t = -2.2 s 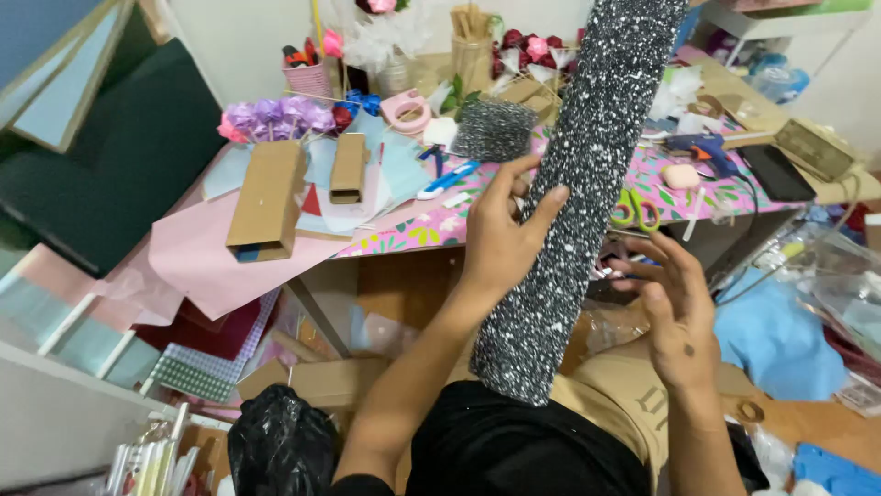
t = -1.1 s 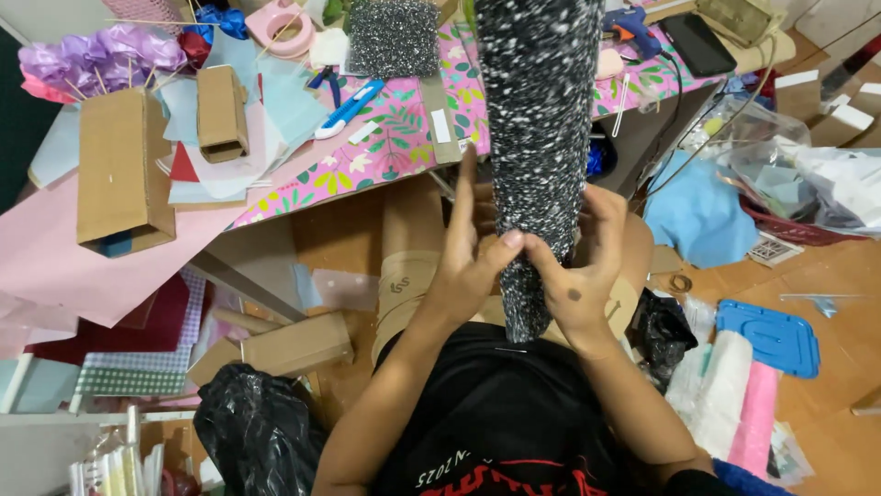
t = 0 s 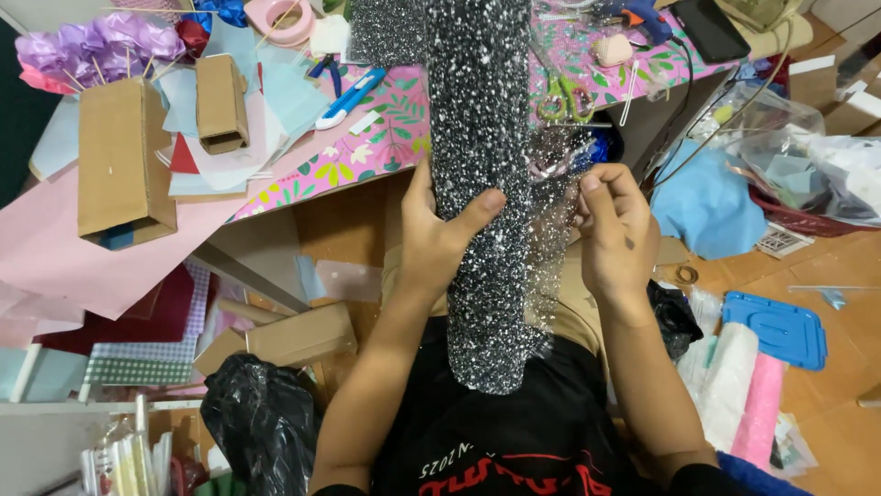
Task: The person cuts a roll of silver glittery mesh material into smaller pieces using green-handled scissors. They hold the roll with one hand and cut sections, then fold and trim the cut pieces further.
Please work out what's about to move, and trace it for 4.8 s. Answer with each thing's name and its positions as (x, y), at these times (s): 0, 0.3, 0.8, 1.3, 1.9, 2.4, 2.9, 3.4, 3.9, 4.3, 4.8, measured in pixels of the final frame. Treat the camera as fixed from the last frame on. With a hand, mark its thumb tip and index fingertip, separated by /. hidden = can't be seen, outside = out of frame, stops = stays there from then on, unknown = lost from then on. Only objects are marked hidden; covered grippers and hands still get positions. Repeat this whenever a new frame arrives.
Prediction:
roll of silver glittery mesh: (482, 172) (477, 184) (520, 174) (527, 163) (517, 150) (458, 185) (363, 204) (357, 201) (356, 176) (259, 138) (249, 160)
green-handled scissors: (557, 83) (557, 83) (557, 83) (557, 83) (557, 83) (557, 83) (557, 83) (557, 83) (552, 75) (507, 142) (391, 312)
left hand: (512, 193)/(458, 127) (489, 199)/(452, 137) (537, 217)/(507, 164) (534, 213)/(511, 162) (553, 209)/(468, 119) (460, 183)/(444, 140) (375, 184)/(343, 181) (426, 292)/(396, 285) (398, 285)/(395, 262) (309, 183)/(265, 166) (279, 193)/(286, 194)
right hand: (591, 178)/(583, 183) (584, 178)/(581, 176) outside/(613, 18) outside (543, 157)/(543, 171) (597, 148)/(585, 163) (478, 228)/(497, 182) (522, 156)/(531, 147) (555, 121)/(582, 98) (536, 187)/(530, 163) (442, 351)/(435, 324)

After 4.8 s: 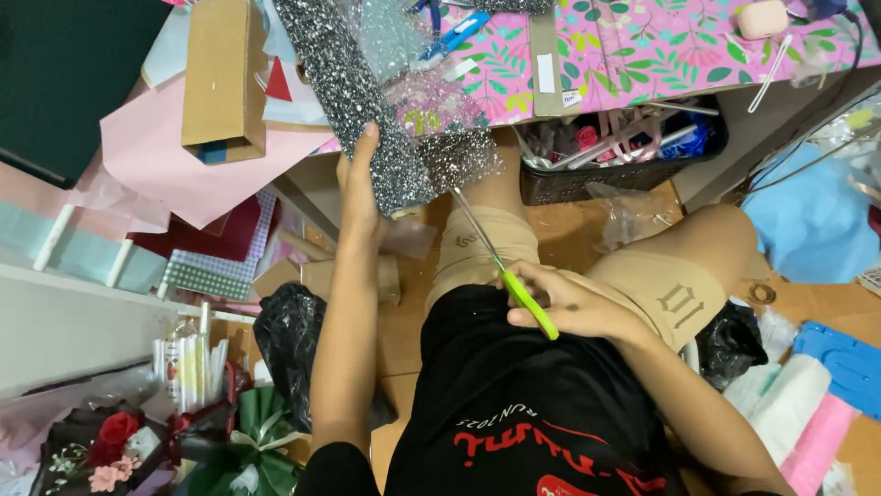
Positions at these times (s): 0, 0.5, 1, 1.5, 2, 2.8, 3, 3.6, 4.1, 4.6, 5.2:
roll of silver glittery mesh: (347, 90) (385, 91) (362, 86) (391, 97) (399, 102) (433, 108) (436, 108) (452, 116) (467, 127) (488, 136) (444, 121)
green-handled scissors: (504, 269) (501, 257) (507, 262) (530, 256) (531, 253) (541, 244) (544, 241) (556, 235) (569, 221) (579, 214) (546, 244)
left hand: (372, 129)/(374, 132) (430, 117)/(388, 101) (394, 142)/(367, 99) (423, 154)/(408, 117) (427, 157)/(407, 127) (467, 187)/(456, 156) (472, 188)/(461, 158) (484, 209)/(475, 177) (500, 225)/(497, 190) (515, 229)/(512, 201) (464, 197)/(459, 194)
right hand: (506, 319)/(500, 291) (488, 297)/(495, 264) (493, 301)/(498, 267) (495, 290)/(504, 257) (494, 287)/(504, 239) (502, 278)/(518, 228) (509, 274)/(518, 247) (525, 276)/(542, 290) (534, 268)/(552, 281) (539, 267)/(548, 242) (519, 280)/(520, 277)

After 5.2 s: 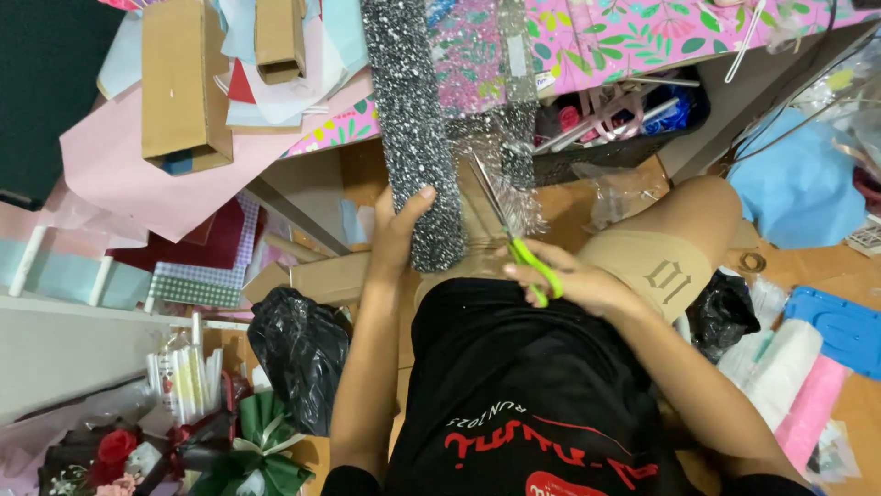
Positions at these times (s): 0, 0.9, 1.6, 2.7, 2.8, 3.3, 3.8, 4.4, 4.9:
roll of silver glittery mesh: (410, 110) (398, 132) (434, 135) (451, 131) (451, 129) (475, 140) (499, 151) stops
green-handled scissors: (511, 234) (494, 233) (497, 205) (515, 193) (517, 188) (530, 183) (552, 162) stops
left hand: (437, 187)/(434, 185) (422, 186)/(421, 180) (451, 209)/(444, 193) (471, 229)/(468, 212) (471, 231)/(468, 214) (479, 244)/(477, 207) (500, 273)/(502, 246) (504, 271)/(501, 249) (501, 275)/(503, 258)
right hand: (502, 268)/(503, 264) (494, 277)/(483, 255) (487, 250)/(476, 236) (483, 242)/(494, 241) (490, 238)/(499, 242) (508, 233)/(505, 219) (522, 206)/(542, 225) (520, 207)/(544, 225) (511, 203)/(535, 221)

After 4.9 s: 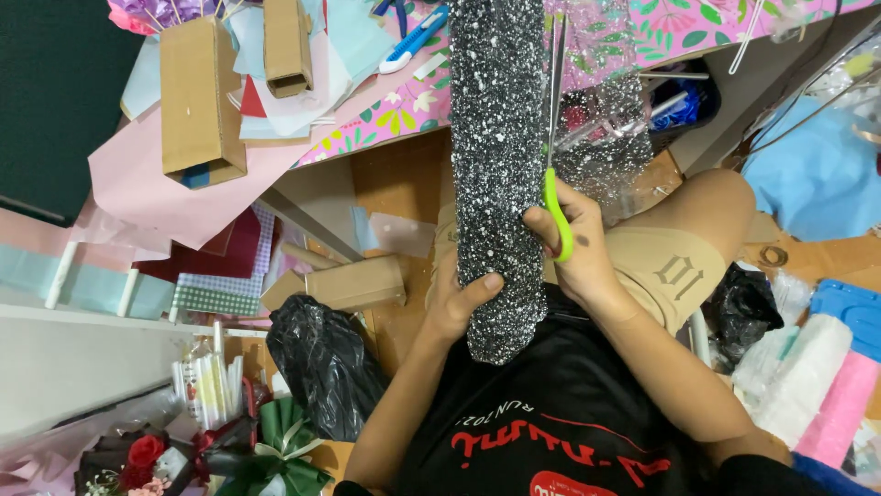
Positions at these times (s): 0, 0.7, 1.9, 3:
roll of silver glittery mesh: (498, 152) (522, 157) (552, 155) (443, 150)
green-handled scissors: (551, 160) (575, 134) (633, 78) (476, 38)
left hand: (508, 275)/(510, 258) (518, 279)/(520, 264) (526, 304)/(514, 291) (439, 260)/(450, 237)
right hand: (514, 204)/(539, 221) (541, 176)/(561, 203) (598, 108)/(601, 152) (447, 47)/(486, 82)

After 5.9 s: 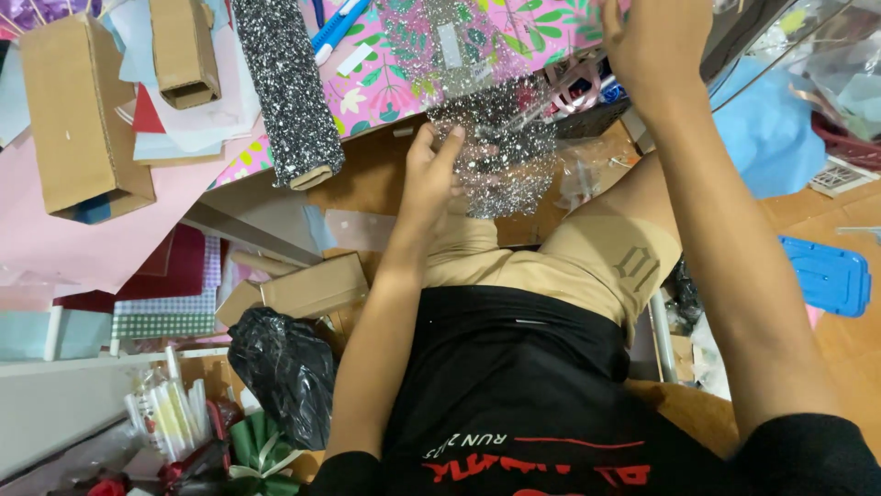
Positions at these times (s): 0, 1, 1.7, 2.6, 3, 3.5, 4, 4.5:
piece of silver glittery mesh: (475, 103) (479, 160) (494, 185) (544, 224) (543, 192) (538, 201) (523, 217) (473, 212)
left hand: (457, 130)/(444, 138) (448, 180)/(428, 174) (470, 181)/(457, 152) (522, 262)/(528, 223) (506, 200)/(521, 181) (495, 227)/(513, 185) (503, 191)/(498, 223) (437, 171)/(441, 196)

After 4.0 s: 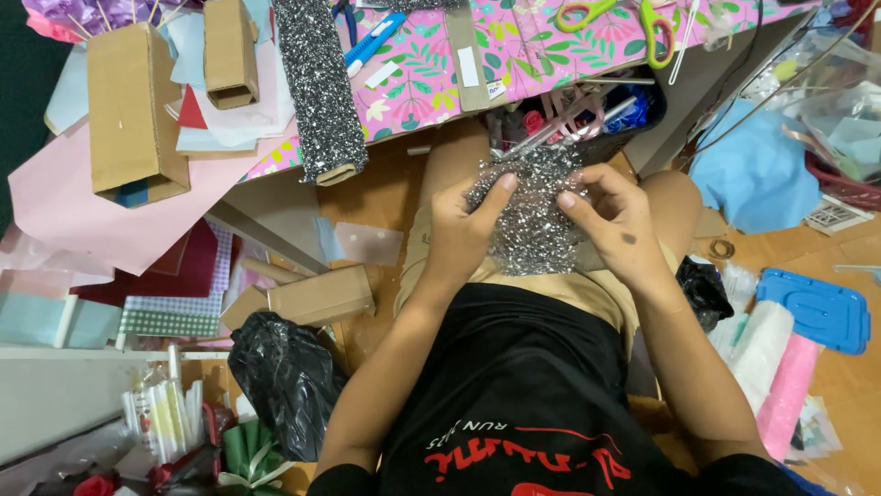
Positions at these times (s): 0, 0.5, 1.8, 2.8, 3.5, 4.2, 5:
piece of silver glittery mesh: (534, 207) (489, 201) (535, 204) (559, 193) (541, 216) (528, 197) (536, 225)
left hand: (518, 178)/(511, 207) (462, 154)/(463, 177) (430, 184)/(433, 174) (482, 196)/(468, 197) (531, 209)/(522, 214) (489, 196)/(489, 183) (495, 208)/(491, 217)
right hand: (562, 197)/(565, 186) (552, 254)/(556, 232) (621, 204)/(620, 170) (612, 181)/(625, 148) (546, 212)/(561, 159) (566, 198)/(592, 133) (552, 199)/(555, 206)

